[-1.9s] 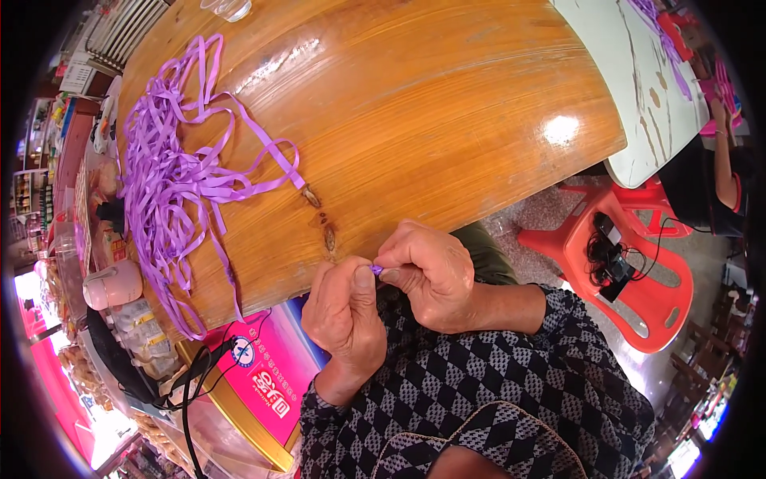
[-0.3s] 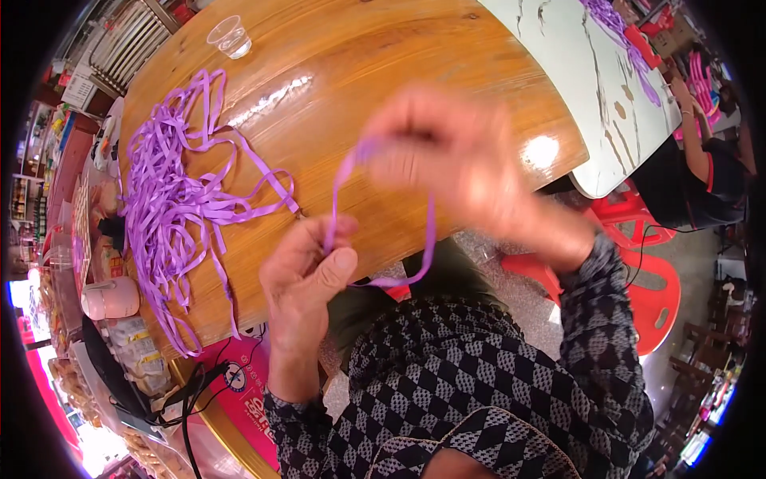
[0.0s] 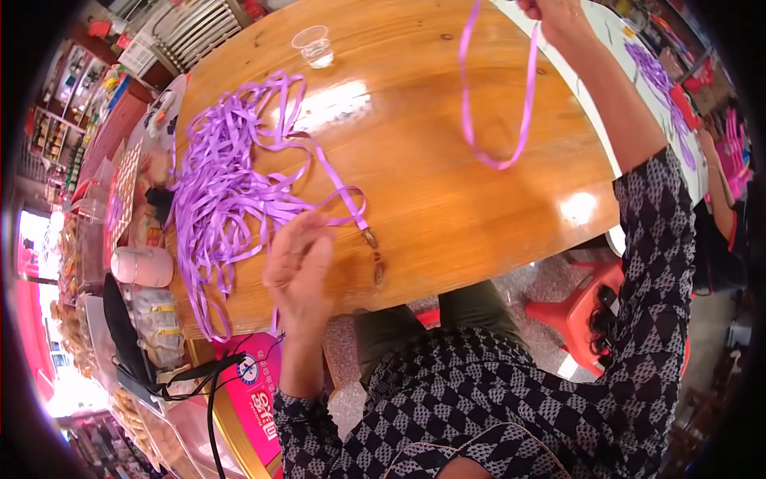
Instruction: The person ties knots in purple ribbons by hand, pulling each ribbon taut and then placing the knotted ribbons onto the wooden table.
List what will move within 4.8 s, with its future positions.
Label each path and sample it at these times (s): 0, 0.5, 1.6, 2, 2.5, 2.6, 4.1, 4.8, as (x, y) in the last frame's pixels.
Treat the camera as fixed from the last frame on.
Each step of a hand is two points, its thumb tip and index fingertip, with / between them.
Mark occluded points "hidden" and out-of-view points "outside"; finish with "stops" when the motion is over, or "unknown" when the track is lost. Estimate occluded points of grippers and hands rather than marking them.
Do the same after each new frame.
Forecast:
purple ribbon: (497, 164) (479, 65) stops
purple ribbon: (335, 180) (335, 180) (363, 186) (373, 234) (374, 247) (377, 251) (362, 255) (375, 252)
left hand: (328, 245)/(312, 216) (294, 229)/(299, 206) (407, 238)/(414, 219) (372, 248)/(382, 256) (434, 296)/(434, 278) (435, 298)/(434, 281) (395, 279)/(395, 268) (396, 280)/(398, 277)
right hand: outside (398, 120)/(397, 116) (429, 234)/(434, 225) (470, 246)/(463, 243) (442, 284)/(441, 274) (438, 282)/(440, 272) (412, 270)/(406, 268) (416, 292)/(414, 284)

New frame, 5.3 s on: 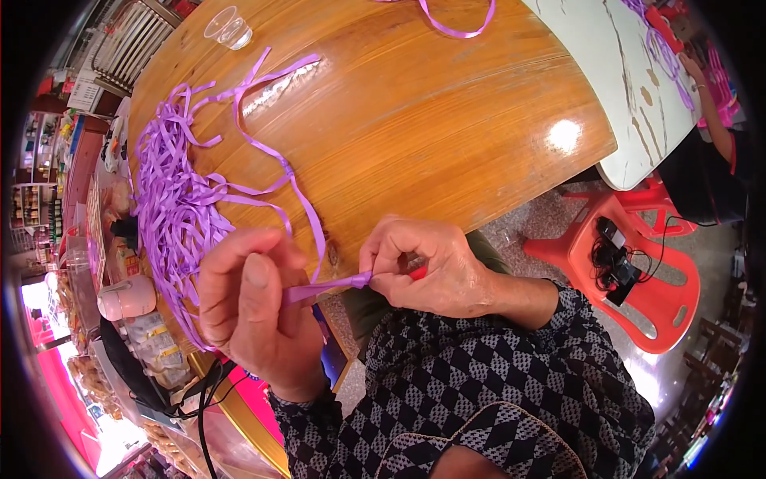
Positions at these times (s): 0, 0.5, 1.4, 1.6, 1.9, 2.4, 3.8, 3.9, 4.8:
purple ribbon: (321, 251) (293, 258) (334, 238) (330, 232) (328, 233) (356, 251) (358, 260) (359, 260) (362, 265)
left hand: (247, 262)/(261, 235) (256, 292)/(248, 262) (343, 257)/(356, 259) (344, 253)/(356, 249) (344, 251)/(353, 247) (346, 254)/(350, 256) (343, 262)/(342, 252) (345, 261)/(346, 252) (354, 262)/(346, 255)
right hand: (379, 278)/(391, 278) (389, 250)/(400, 254) (381, 247)/(375, 234) (374, 247)/(376, 240) (375, 240)/(378, 235) (374, 250)/(372, 244) (390, 278)/(374, 267) (396, 280)/(377, 272) (375, 247)/(378, 249)

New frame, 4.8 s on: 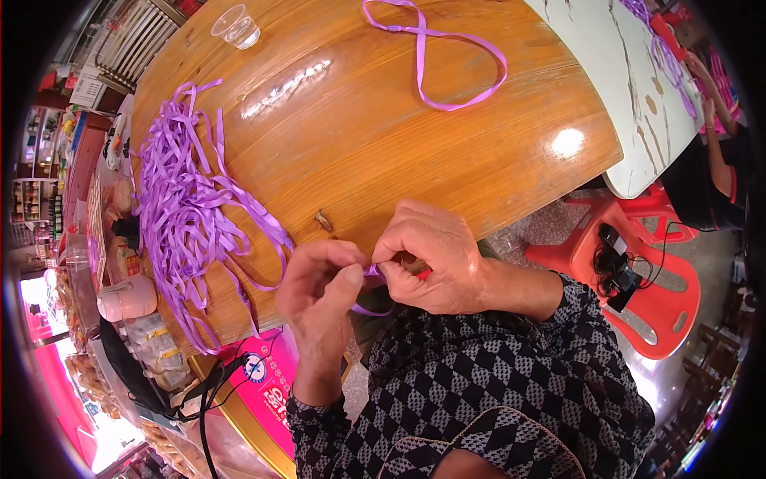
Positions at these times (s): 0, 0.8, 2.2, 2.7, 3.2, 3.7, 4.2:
right hand: (385, 253)/(390, 256) (380, 266)/(374, 258) (386, 265)/(384, 263) (382, 261)/(385, 262) (388, 260)/(385, 260) (389, 251)/(385, 252) (377, 285)/(373, 254)

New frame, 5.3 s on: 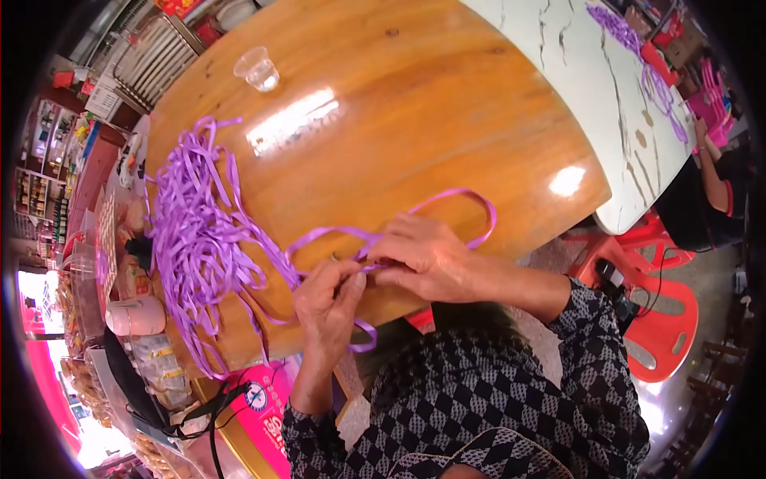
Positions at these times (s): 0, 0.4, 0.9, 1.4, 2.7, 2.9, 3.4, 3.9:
purple ribbon: (413, 211) (309, 167) (283, 78) stops
purple ribbon: (366, 269) (343, 274) (323, 280) (365, 301) (396, 312) (396, 309) stops
left hand: (361, 276)/(356, 272) (339, 284)/(338, 280) (322, 290)/(316, 286) (358, 310)/(354, 303) (387, 318)/(384, 307) (387, 316)/(382, 305) (382, 310)/(378, 302) (391, 308)/(383, 306)
right hand: (385, 269)/(384, 254) (326, 147)/(319, 145) (307, 175)/(293, 167) (375, 314)/(361, 288) (402, 312)/(400, 300) (410, 308)/(408, 297) (406, 309)/(405, 303) (404, 300)/(406, 299)

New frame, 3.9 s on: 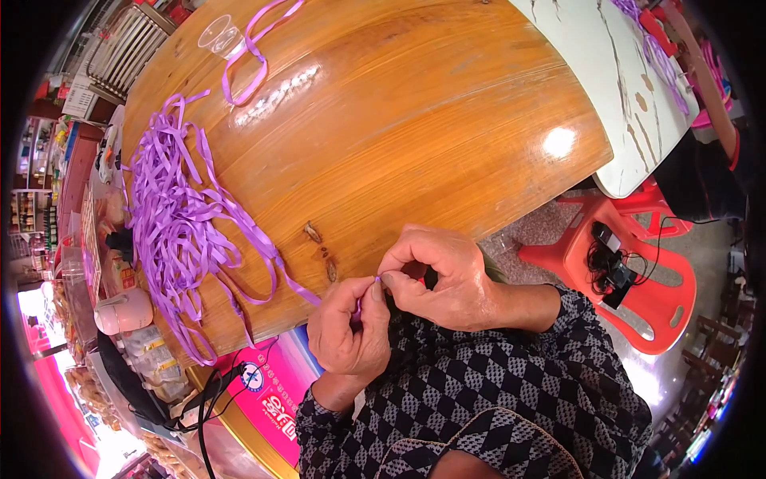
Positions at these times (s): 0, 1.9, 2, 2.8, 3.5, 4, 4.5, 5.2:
purple ribbon: (377, 279) (384, 287) (382, 289) (392, 284) (391, 281) (397, 295) (344, 308) (301, 370)
left hand: (375, 282)/(365, 281) (378, 291)/(376, 284) (375, 292)/(373, 284) (383, 286)/(376, 284) (382, 287)/(378, 284) (384, 295)/(384, 293) (401, 324)/(390, 317) (240, 397)/(239, 393)
right hand: (388, 274)/(389, 272) (412, 259)/(417, 264) (413, 257)/(418, 262) (406, 273)/(404, 274) (411, 275)/(407, 268) (407, 289)/(409, 286) (411, 318)/(419, 310) (320, 366)/(299, 344)

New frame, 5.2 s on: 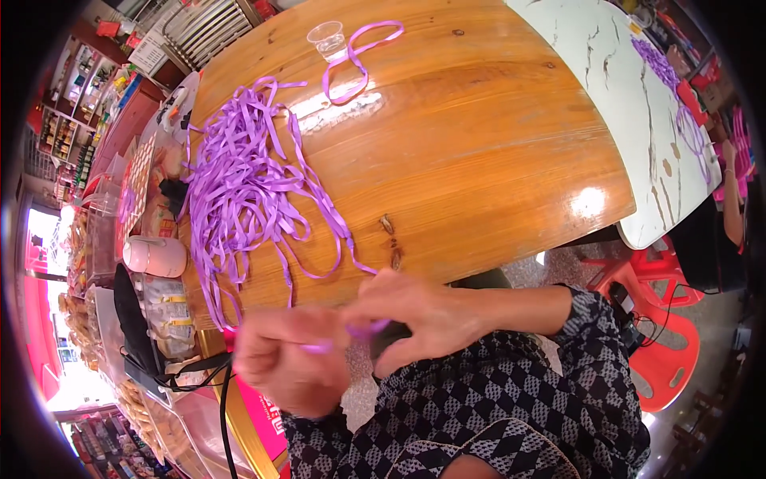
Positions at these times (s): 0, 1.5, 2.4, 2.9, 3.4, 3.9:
purple ribbon: (365, 328) (402, 235) (412, 268) (415, 265) (419, 269) (401, 281)
left hand: (309, 334)/(308, 330) (398, 251)/(408, 229) (417, 267)/(408, 258) (414, 264)/(414, 266) (394, 252)/(405, 254) (287, 241)/(316, 244)
right hand: (372, 337)/(359, 312) (450, 270)/(431, 260) (427, 268)/(423, 245) (431, 274)/(431, 262) (435, 270)/(441, 268) (438, 287)/(446, 280)

